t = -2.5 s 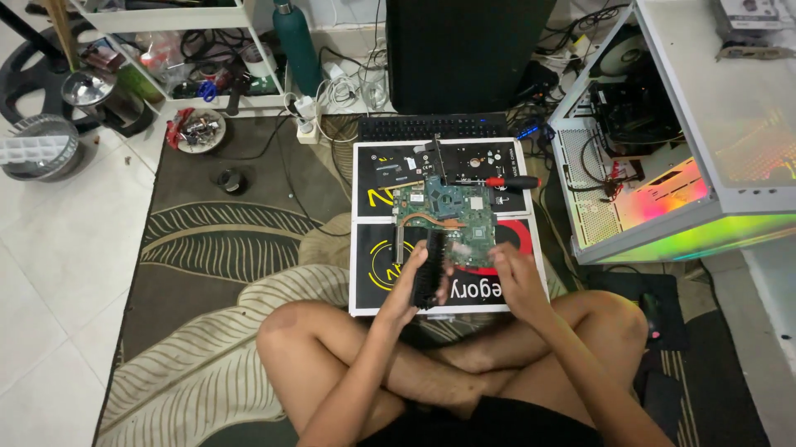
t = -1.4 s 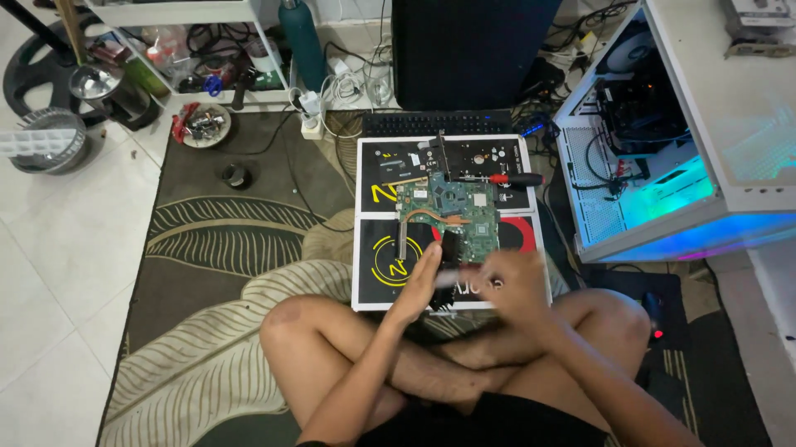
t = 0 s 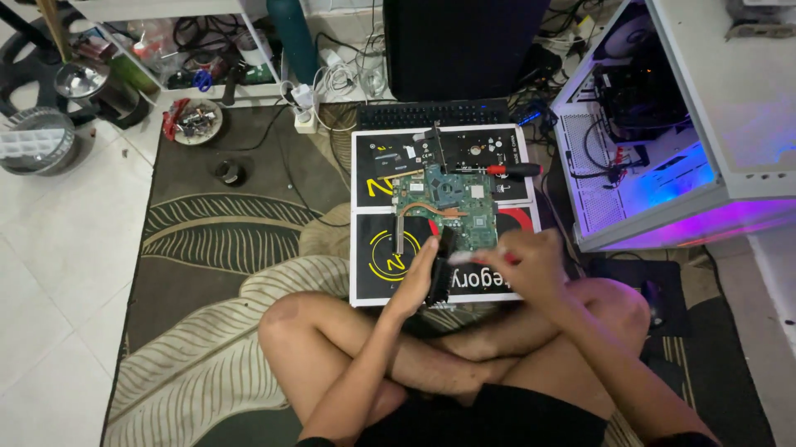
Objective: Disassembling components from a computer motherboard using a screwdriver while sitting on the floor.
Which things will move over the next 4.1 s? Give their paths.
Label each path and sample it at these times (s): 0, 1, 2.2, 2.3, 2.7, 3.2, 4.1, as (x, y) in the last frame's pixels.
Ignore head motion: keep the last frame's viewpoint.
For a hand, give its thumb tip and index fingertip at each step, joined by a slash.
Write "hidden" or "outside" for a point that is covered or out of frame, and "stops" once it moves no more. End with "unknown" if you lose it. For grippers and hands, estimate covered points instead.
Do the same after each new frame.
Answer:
black heatsink: (440, 266) (449, 259) (452, 262) stops
red-handled toothbrush: (485, 258) (464, 292) (469, 260) (479, 263) (469, 261) (495, 252) (484, 263)
left hand: (431, 244)/(440, 239) (438, 245)/(450, 237) (475, 286)/(459, 242) stops
right hand: (478, 271)/(496, 272) (455, 283)/(478, 283) (486, 269)/(480, 268) (496, 272)/(494, 271) (483, 271)/(488, 273) (506, 267)/(510, 268) (505, 267)/(503, 272)

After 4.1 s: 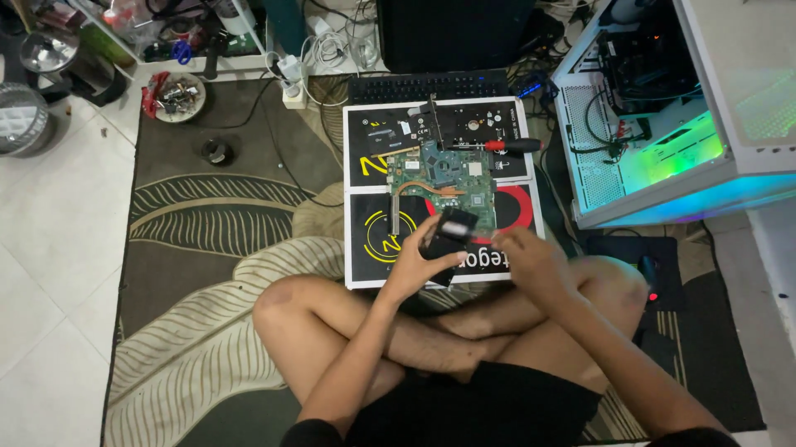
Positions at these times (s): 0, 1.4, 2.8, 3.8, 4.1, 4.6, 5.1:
black heatsink: (448, 242) (432, 236) (438, 234) (438, 237) (436, 236) (436, 239) (437, 228)
red-handled toothbrush: (481, 238) (475, 247) (462, 249) (473, 232) (471, 252) (468, 249) (497, 261)
left hand: (466, 261)/(453, 217) (427, 207)/(436, 197) (388, 211)/(427, 199) (387, 207)/(432, 197) (398, 209)/(429, 198) (427, 209)/(436, 198) (437, 232)/(446, 208)
right hand: (503, 243)/(500, 248) (486, 259)/(476, 252) (478, 262)/(463, 253) (482, 248)/(475, 252) (478, 263)/(475, 257) (479, 264)/(470, 254) (493, 289)/(499, 259)

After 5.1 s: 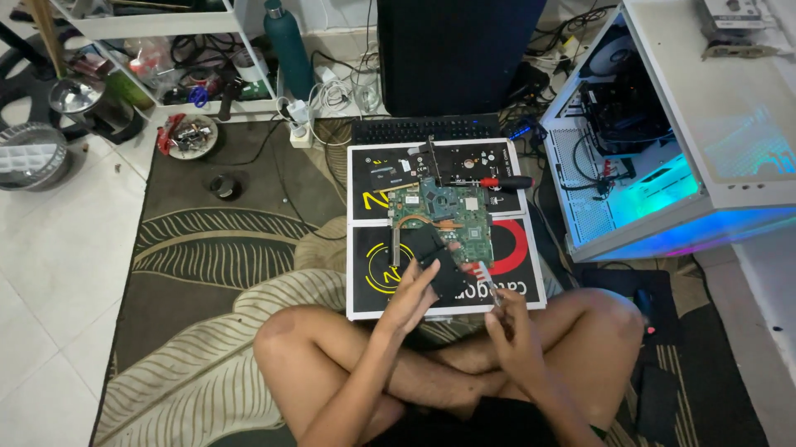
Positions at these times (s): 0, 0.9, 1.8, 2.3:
red-handled toothbrush: (494, 294) (482, 301) (473, 295) (465, 285)
left hand: (437, 264)/(445, 243) (436, 267)/(440, 244) (403, 251)/(444, 245) (406, 252)/(448, 243)
right hand: (491, 322)/(496, 293) (488, 321)/(488, 305) (478, 321)/(473, 300) (473, 307)/(467, 288)

